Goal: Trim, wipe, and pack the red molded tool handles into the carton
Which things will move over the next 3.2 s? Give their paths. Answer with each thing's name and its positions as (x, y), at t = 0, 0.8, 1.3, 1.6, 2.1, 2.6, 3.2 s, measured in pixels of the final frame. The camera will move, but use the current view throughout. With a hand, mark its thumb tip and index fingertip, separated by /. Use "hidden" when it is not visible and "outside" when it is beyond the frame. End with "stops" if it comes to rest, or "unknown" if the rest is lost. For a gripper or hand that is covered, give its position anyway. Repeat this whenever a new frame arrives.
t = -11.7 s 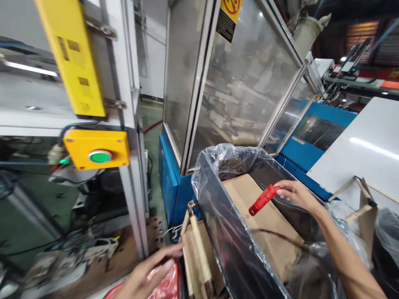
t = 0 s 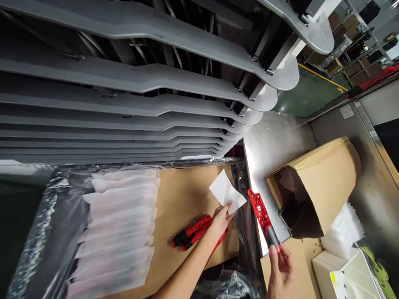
red and black tool handle: (264, 219) (262, 237) (262, 235) (257, 233) (251, 235) (246, 231) (242, 236)
white foam sleeve: hidden (218, 191) (218, 190) (221, 192) (221, 198) (234, 219) (234, 231)
right hand: (272, 246)/(275, 243) (271, 268)/(277, 265) (271, 267)/(279, 262) (266, 261)/(272, 256) (262, 260)/(263, 256) (248, 248)/(256, 242) (254, 230)/(252, 232)

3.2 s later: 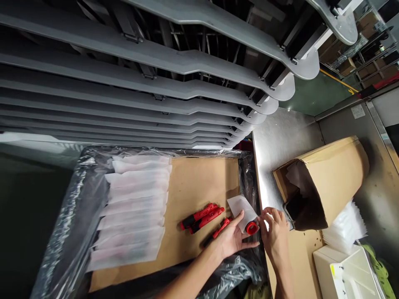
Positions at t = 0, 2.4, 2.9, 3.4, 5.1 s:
red and black tool handle: (198, 216) (198, 216) (198, 216) (198, 216) (258, 208)
white foam sleeve: (243, 213) (127, 262) stops
left hand: (245, 210)/(251, 219) (139, 246)/(142, 256) (192, 241)/(187, 232) (239, 224)/(242, 222) unknown
right hand: (260, 216)/(257, 218) (280, 210)/(277, 208) unknown

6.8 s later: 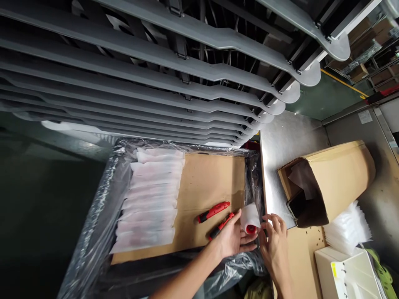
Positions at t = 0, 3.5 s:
white foam sleeve: (249, 217) (143, 247)
left hand: (243, 210)/(253, 225) (206, 265)/(208, 264)
right hand: (263, 228)/(258, 229) (226, 216)/(225, 221)

